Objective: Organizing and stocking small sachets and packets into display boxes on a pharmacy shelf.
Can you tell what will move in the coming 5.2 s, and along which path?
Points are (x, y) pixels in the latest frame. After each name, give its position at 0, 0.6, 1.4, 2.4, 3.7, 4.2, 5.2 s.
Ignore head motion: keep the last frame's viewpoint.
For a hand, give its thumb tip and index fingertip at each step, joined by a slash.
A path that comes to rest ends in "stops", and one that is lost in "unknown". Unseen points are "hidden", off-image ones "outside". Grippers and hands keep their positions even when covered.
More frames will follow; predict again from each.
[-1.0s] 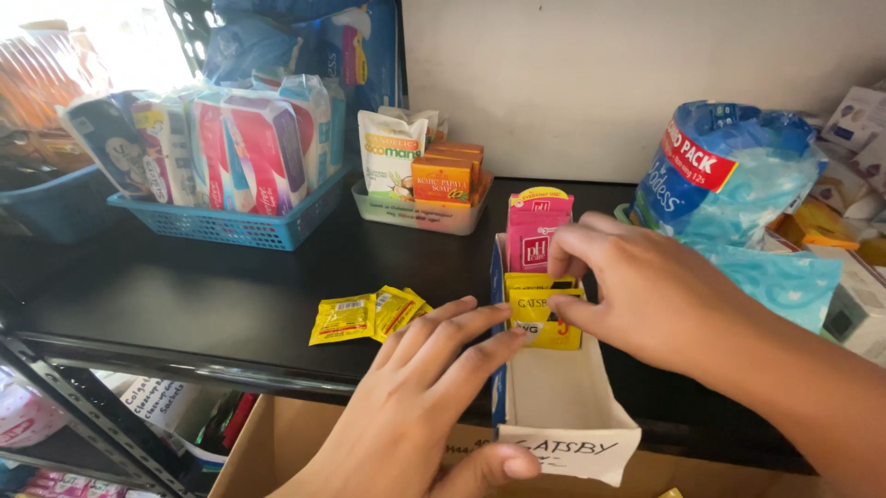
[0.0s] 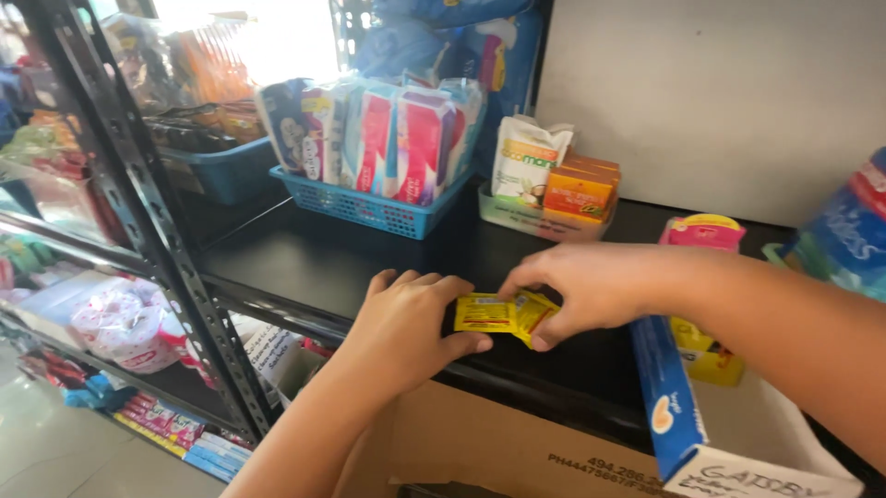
yellow Gatsby sachet: (483, 314) (482, 304) outside outside outside outside outside
left hand: (486, 348)/(466, 292) (479, 331)/(470, 299) outside/(687, 486) outside outside outside outside
right hand: (535, 352)/(502, 299) (521, 312)/(513, 299) (789, 494)/(767, 447) outside outside outside outside

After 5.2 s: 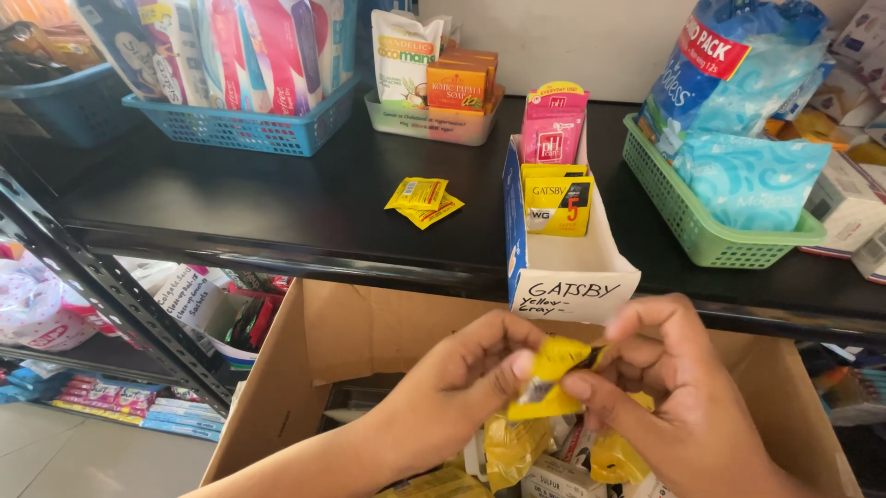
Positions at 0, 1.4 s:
left hand: (531, 360)/(545, 356) (545, 390)/(544, 382)
right hand: (586, 385)/(613, 343) (584, 397)/(577, 375)

